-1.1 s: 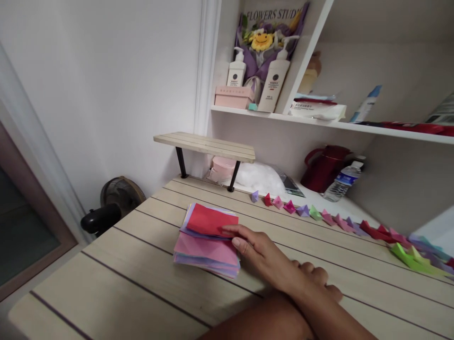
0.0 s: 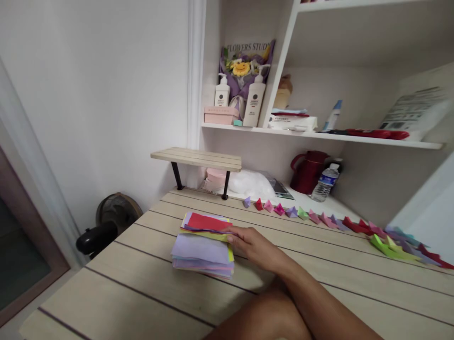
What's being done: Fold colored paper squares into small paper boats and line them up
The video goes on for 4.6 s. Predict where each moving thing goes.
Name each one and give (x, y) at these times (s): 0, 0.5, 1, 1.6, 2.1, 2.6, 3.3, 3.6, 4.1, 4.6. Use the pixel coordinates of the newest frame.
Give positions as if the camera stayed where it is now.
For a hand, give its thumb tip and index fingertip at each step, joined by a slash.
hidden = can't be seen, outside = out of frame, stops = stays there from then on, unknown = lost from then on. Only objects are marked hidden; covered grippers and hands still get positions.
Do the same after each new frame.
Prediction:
stack of colored paper squares: (205, 242) (206, 240) (210, 237) (210, 236) (212, 235) (213, 235) (209, 235) (206, 234) (214, 237) (214, 238)
right hand: (225, 237)/(214, 238) (220, 246)/(210, 243) (230, 227)/(221, 227) (235, 225)/(232, 219) (237, 238)/(231, 243) (234, 239)/(220, 237) (234, 235)/(227, 231) (234, 236)/(227, 232) (232, 241)/(227, 236) (231, 248)/(227, 238)

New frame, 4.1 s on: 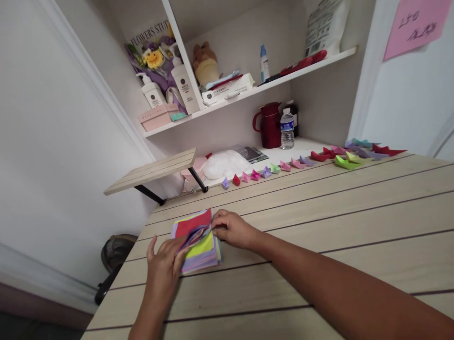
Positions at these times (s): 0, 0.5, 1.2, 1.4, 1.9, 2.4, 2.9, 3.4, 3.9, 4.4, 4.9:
left hand: (184, 248)/(187, 245) (186, 247)/(187, 242) (187, 249)/(188, 242) (187, 248)/(187, 243) (187, 250)/(188, 242) (187, 246)/(185, 246) (194, 260)/(191, 244) (186, 253)/(187, 240) (187, 247)/(186, 237) (193, 258)/(192, 236) (190, 246)/(188, 243)
right hand: (214, 235)/(206, 233) (211, 244)/(204, 236) (208, 239)/(206, 239) (209, 257)/(203, 239) (207, 242)/(205, 241) (205, 222)/(202, 225) (209, 225)/(207, 219) (209, 225)/(207, 220) (207, 232)/(204, 229) (213, 241)/(205, 236) (211, 247)/(200, 232)

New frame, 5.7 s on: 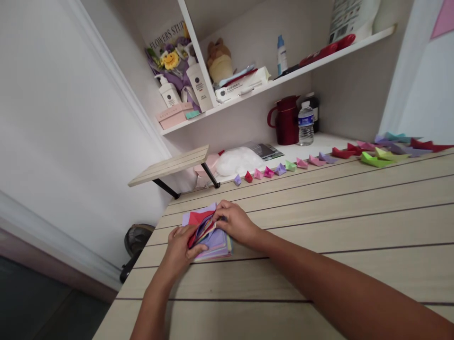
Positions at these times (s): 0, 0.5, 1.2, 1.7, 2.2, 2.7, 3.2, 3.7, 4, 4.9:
left hand: (207, 242)/(201, 235) (205, 238)/(206, 227) (215, 259)/(211, 231) (203, 233)/(202, 231) (198, 231)/(197, 229) (202, 236)/(197, 227) (194, 229)/(192, 228) (193, 228)/(190, 227) (194, 229)/(191, 228) (188, 228)/(186, 224)
right hand: (217, 224)/(213, 225) (214, 225)/(216, 223) (223, 237)/(228, 242) (219, 222)/(217, 221) (222, 224)/(218, 221) (218, 229)/(215, 230) (218, 236)/(212, 229) (220, 238)/(213, 231) (216, 229)/(215, 233) (215, 232)/(216, 235)

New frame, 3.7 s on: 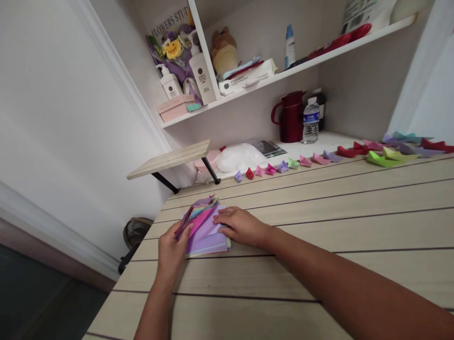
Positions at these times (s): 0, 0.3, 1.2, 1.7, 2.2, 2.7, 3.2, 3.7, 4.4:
lavender paper square: (209, 234) (209, 234) (206, 232) (206, 232) (207, 222) (254, 232) (267, 240) stops
left hand: (192, 223)/(189, 222) (193, 223)/(190, 223) (187, 223)/(184, 218) (189, 224)/(186, 217) (188, 225)/(187, 220) (184, 235)/(192, 220) (204, 255)/(209, 229) (156, 220)/(174, 215) (179, 216)/(186, 213)
right hand: (219, 233)/(212, 227) (215, 225)/(214, 229) (214, 228)/(214, 231) (215, 236)/(215, 236) (210, 221)/(214, 221) (271, 237)/(270, 242) (236, 207)/(237, 213) (213, 211)/(219, 205) (212, 195)/(216, 192)

